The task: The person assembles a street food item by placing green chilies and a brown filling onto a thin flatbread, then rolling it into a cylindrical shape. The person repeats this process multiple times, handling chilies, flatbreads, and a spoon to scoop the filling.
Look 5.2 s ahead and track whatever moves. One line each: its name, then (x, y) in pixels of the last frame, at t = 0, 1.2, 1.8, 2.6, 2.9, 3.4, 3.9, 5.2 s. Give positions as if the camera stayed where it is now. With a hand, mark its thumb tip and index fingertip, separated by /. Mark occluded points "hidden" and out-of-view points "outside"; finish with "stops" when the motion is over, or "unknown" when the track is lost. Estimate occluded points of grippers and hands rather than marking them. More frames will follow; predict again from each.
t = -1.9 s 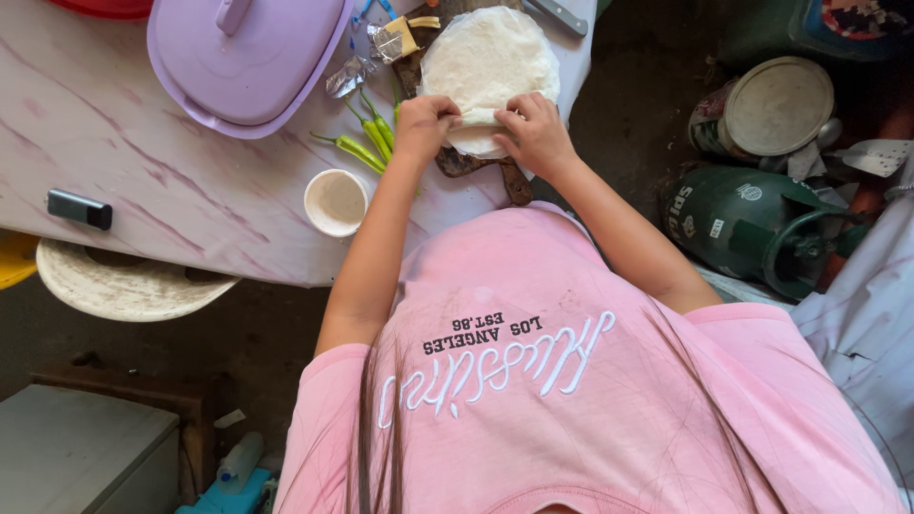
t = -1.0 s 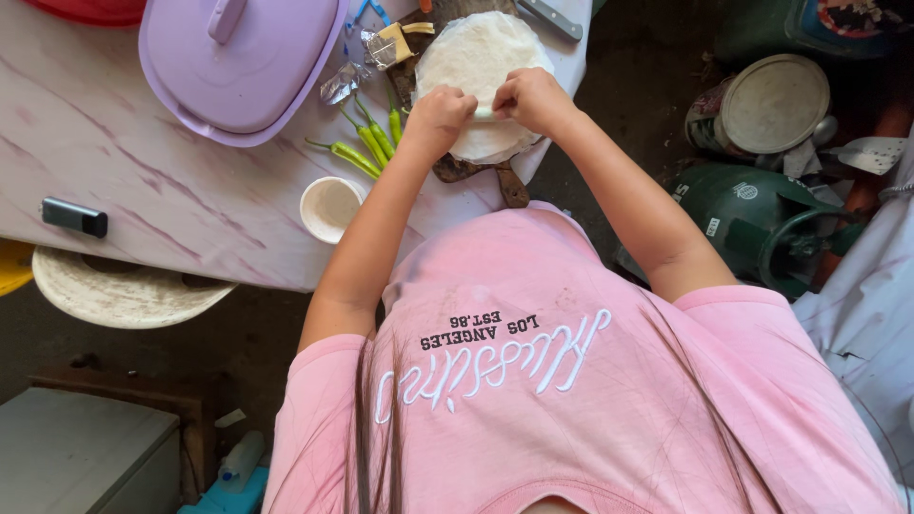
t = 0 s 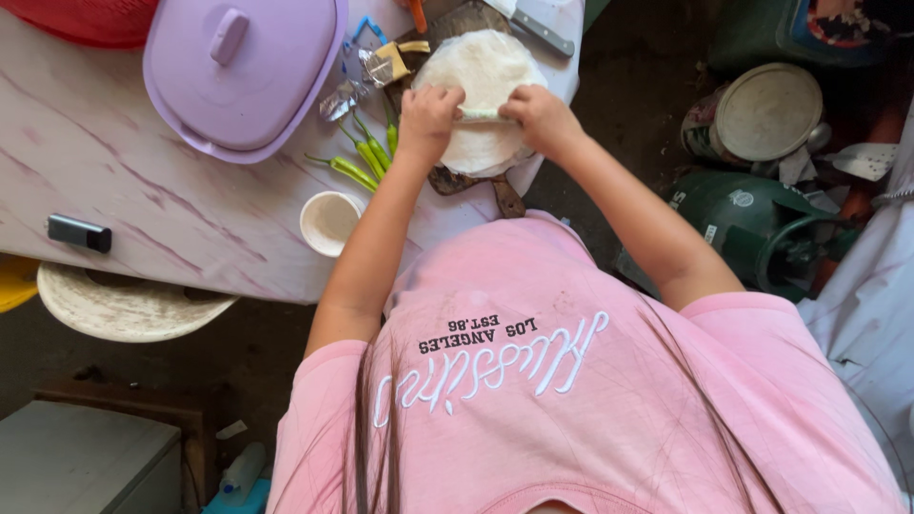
rolled flatbread with chili stem: (478, 113) (479, 88) (464, 76) (453, 77) (449, 72) (415, 73) (318, 127) (379, 158)
left hand: (457, 110)/(458, 104) (456, 92)/(462, 87) (476, 96)/(482, 90) (468, 85)/(466, 89) (466, 80)/(460, 84) (437, 91)/(437, 81) (330, 127)/(328, 115) (381, 156)/(392, 147)
right hand: (512, 118)/(502, 113) (508, 97)/(499, 90) (505, 93)/(493, 84) (488, 91)/(479, 82) (482, 94)/(482, 92) (450, 109)/(445, 98) (441, 173)/(429, 177) (446, 147)/(408, 149)

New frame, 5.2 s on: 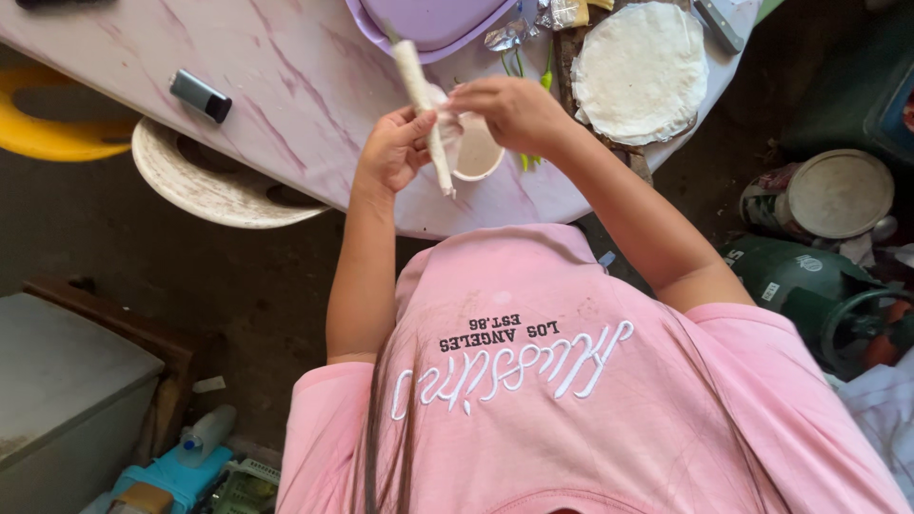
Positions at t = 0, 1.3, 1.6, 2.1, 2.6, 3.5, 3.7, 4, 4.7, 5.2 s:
rolled flatbread with chili stem: (424, 114) (425, 109) (430, 91) (443, 82) (487, 52) outside outside outside hidden hidden
thin round flatbread: (640, 73) (640, 73) (640, 73) (640, 73) (640, 73) (640, 73) (640, 73) (640, 73) (543, 34) outside
left hand: (428, 111)/(439, 107) (429, 111)/(442, 101) (447, 99)/(450, 88) (471, 101)/(463, 93) (519, 79)/(509, 63) (495, 29)/(483, 17) (473, 44)/(463, 37) (462, 58)/(453, 52) (508, 128)/(508, 82) outside/(488, 7)
right hand: (492, 116)/(456, 109) (475, 107)/(442, 96) (480, 119)/(467, 100) (480, 138)/(479, 117) (517, 117)/(517, 105) outside outside outside (581, 39)/(585, 37) outside

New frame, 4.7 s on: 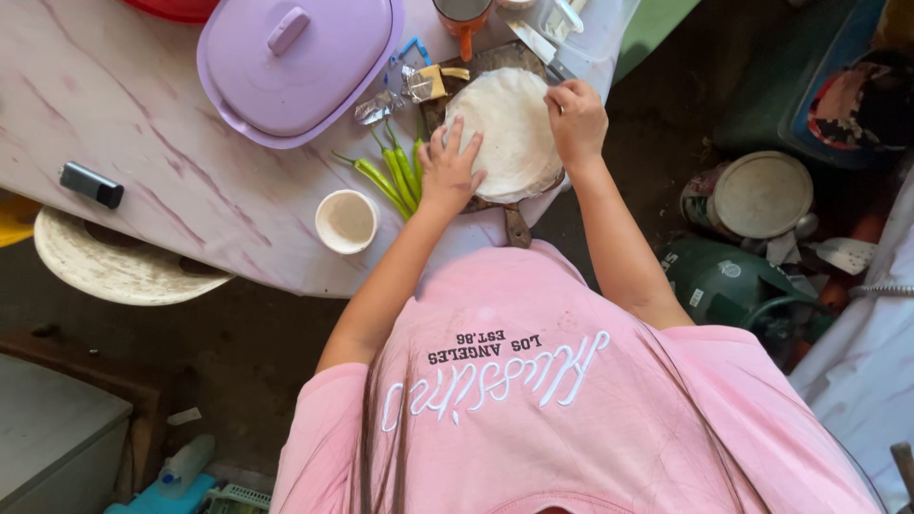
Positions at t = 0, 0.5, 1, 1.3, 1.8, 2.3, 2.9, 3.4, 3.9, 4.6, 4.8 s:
thin round flatbread: (504, 131) (487, 119) (491, 132) (493, 124) stops
long green chili: (398, 176) (397, 169) (395, 162) (394, 157) (456, 140) (474, 152) (470, 158) (481, 163) (485, 162) (478, 168) (474, 163)
yellow cheese strip: (456, 73) (456, 73) (456, 73) (456, 73) (456, 73) (456, 73) (456, 73) (456, 73) (445, 63) (483, 166) (477, 162)
left hand: (482, 175)/(479, 133) (428, 57)/(454, 67) (422, 160)/(406, 155) (432, 183)/(404, 162) (473, 157)/(463, 141) (458, 151)/(461, 138) (460, 162)/(447, 138) (465, 169)/(472, 162) (471, 174)/(477, 159) (474, 175)/(471, 156) (472, 173)/(470, 151)
right hand: (548, 96)/(551, 93) (536, 72)/(534, 65) (495, 178)/(491, 160) (476, 178)/(481, 163) (468, 152)/(462, 139) (482, 145)/(481, 132) (497, 156)/(488, 155) (507, 125)/(507, 118) (450, 68)/(444, 61) (491, 163)/(486, 156) (490, 164)/(483, 160)

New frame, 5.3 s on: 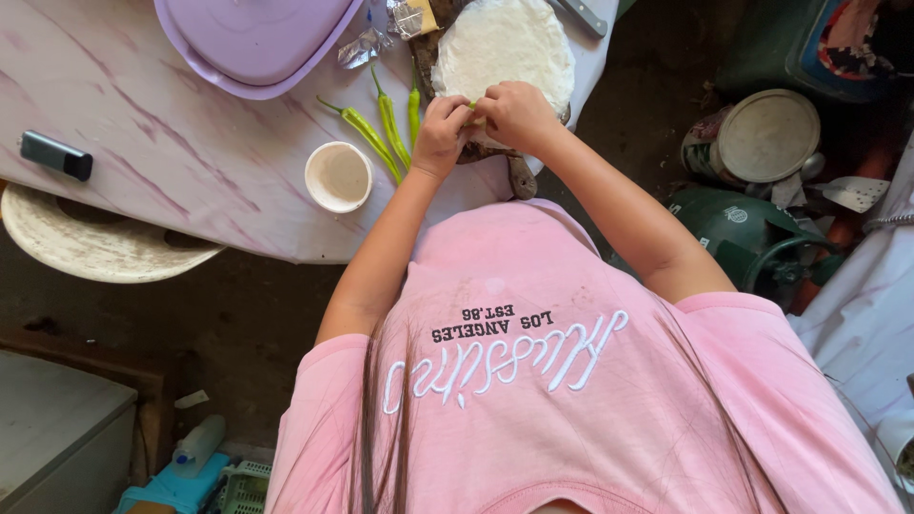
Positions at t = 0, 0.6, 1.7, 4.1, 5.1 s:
long green chili: (474, 109) (479, 114) (486, 108) (490, 114) (495, 112)
metal spoon: hidden hidden hidden outside (515, 106)
left hand: (474, 127)/(471, 112) (474, 128)/(470, 112) (465, 129)/(495, 115) (473, 130)/(461, 88) (471, 131)/(471, 101)
right hand: (489, 118)/(485, 115) (490, 113)/(488, 103) (524, 114)/(511, 109) outside (569, 115)/(545, 107)

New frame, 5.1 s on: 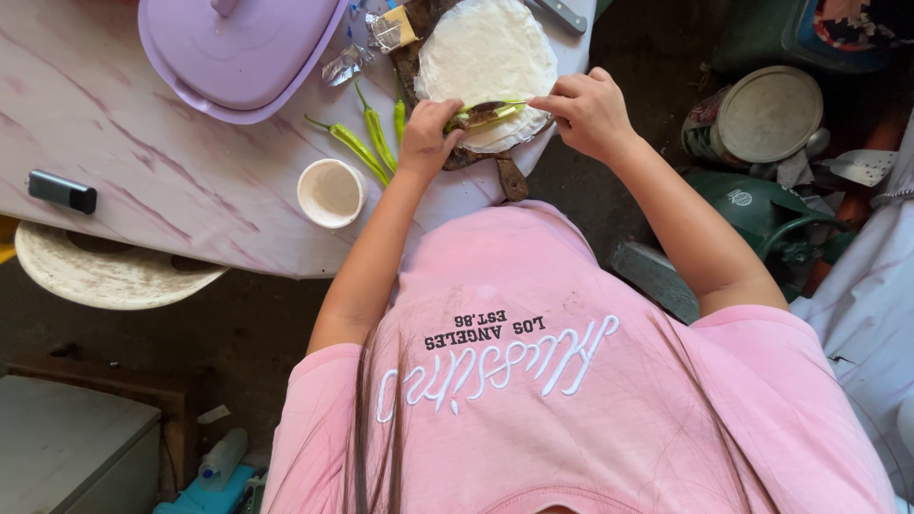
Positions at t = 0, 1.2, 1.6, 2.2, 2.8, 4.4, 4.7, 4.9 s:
metal spoon: (503, 106) hidden hidden outside (550, 99) hidden outside (528, 37)
left hand: (462, 134)/(458, 104) (464, 138)/(460, 125) (463, 141)/(460, 120) (464, 144)/(460, 122) (469, 139)/(466, 118) (467, 153)/(465, 126) (469, 145)/(463, 119) (469, 140)/(461, 109)

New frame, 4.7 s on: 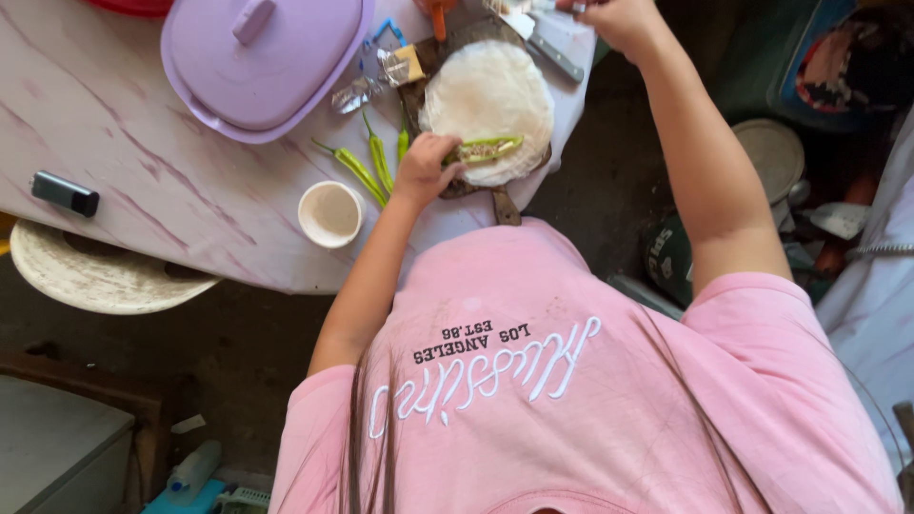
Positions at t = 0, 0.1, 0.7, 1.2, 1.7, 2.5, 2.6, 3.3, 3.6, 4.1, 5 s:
long green chili: (483, 148) (481, 145) (481, 142) (478, 148) (481, 148) (482, 142) (482, 143) (473, 145) (471, 144) (463, 146) (480, 145)
metal spoon: (543, 4) (521, 71) (512, 121) hidden hidden hidden hidden hidden hidden hidden hidden
right hand: (563, 28)/(545, 13) (565, 78)/(544, 64) (551, 122)/(532, 114) (557, 19)/outside (515, 33)/(502, 4) (515, 142)/(508, 131) (511, 139)/(509, 130) (492, 151)/(491, 144) (493, 147)/(490, 142) (477, 151)/(471, 147) (514, 147)/(506, 128)

